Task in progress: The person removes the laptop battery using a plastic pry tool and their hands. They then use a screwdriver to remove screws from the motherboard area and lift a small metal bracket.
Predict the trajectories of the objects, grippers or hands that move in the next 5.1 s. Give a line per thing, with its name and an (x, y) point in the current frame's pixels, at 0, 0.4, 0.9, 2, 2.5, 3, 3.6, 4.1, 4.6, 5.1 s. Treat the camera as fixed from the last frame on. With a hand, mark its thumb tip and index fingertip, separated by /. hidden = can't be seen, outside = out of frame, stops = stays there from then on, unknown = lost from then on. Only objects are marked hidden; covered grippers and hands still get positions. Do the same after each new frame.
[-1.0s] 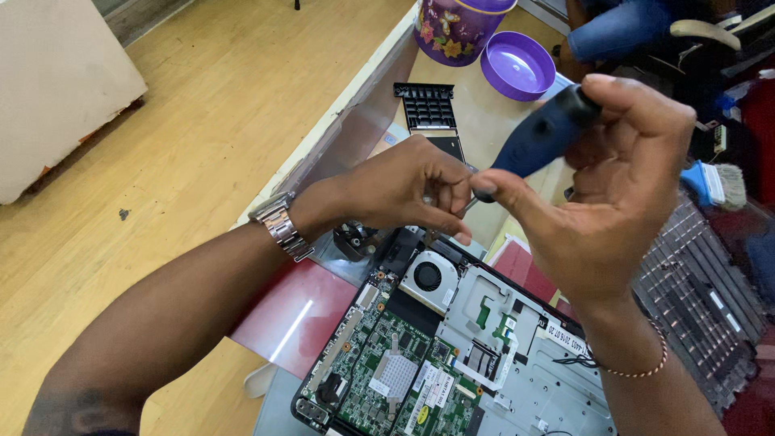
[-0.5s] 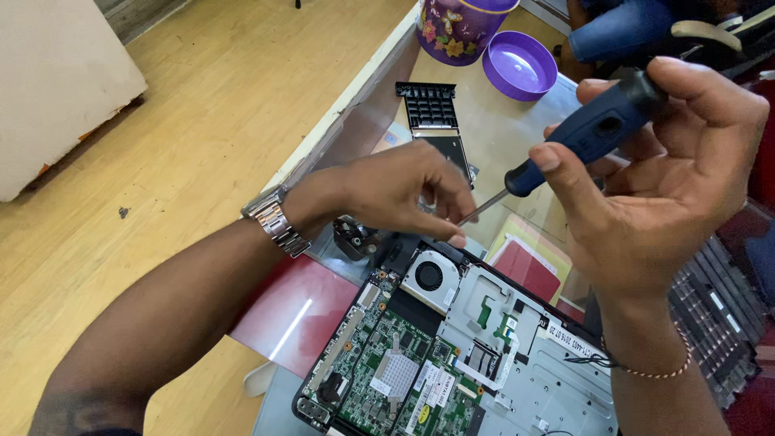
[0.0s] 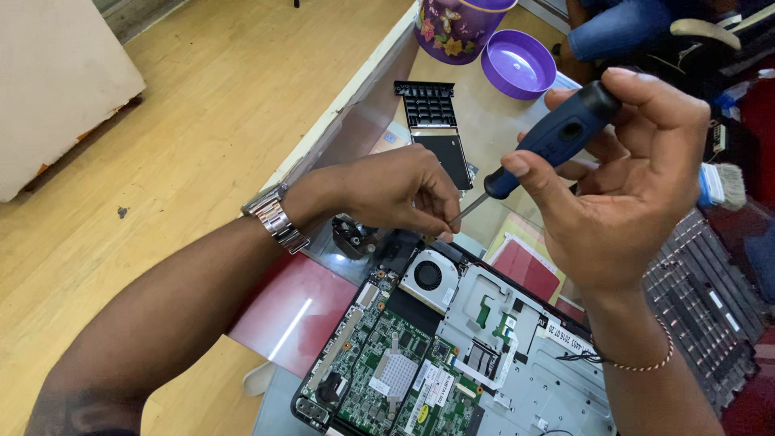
blue-handled screwdriver: (530, 157) (529, 158) (530, 159) (530, 155) (522, 159) (520, 162) (540, 170) (527, 175) stops
left hand: (452, 242)/(446, 241) (454, 243)/(449, 240) (453, 245)/(446, 240) (456, 246)/(442, 237) (458, 253)/(434, 230) (450, 252)/(443, 239) (416, 246)/(411, 238) (418, 228)/(425, 243) (417, 227)/(420, 245) (422, 234)/(424, 244)
right hand: (505, 155)/(617, 87) (507, 154)/(616, 87) (509, 150)/(614, 87) (525, 152)/(609, 88) (528, 166)/(593, 85) (528, 156)/(592, 92) (560, 155)/(639, 96) (540, 160)/(612, 106) (543, 154)/(612, 97) (542, 154)/(616, 98)

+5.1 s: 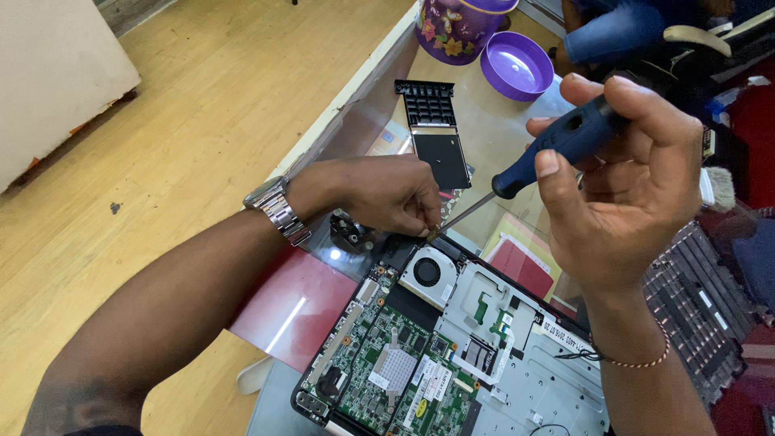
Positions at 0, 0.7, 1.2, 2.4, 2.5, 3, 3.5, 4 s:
blue-handled screwdriver: (528, 165) (526, 167) (524, 172) (523, 172) (521, 162) (529, 172) (563, 160) (575, 158)
left hand: (422, 230)/(423, 240) (421, 228)/(425, 240) (411, 236)/(421, 238) (477, 242)/(473, 233) (479, 238)/(471, 233) (481, 234)/(473, 227) (466, 251)/(470, 224) (426, 240)/(430, 237)
right hand: (543, 150)/(616, 97) (542, 154)/(614, 100) (510, 186)/(622, 118) (517, 154)/(604, 102) (496, 175)/(601, 92) (479, 172)/(596, 94) (520, 137)/(654, 61) (551, 120)/(683, 61)

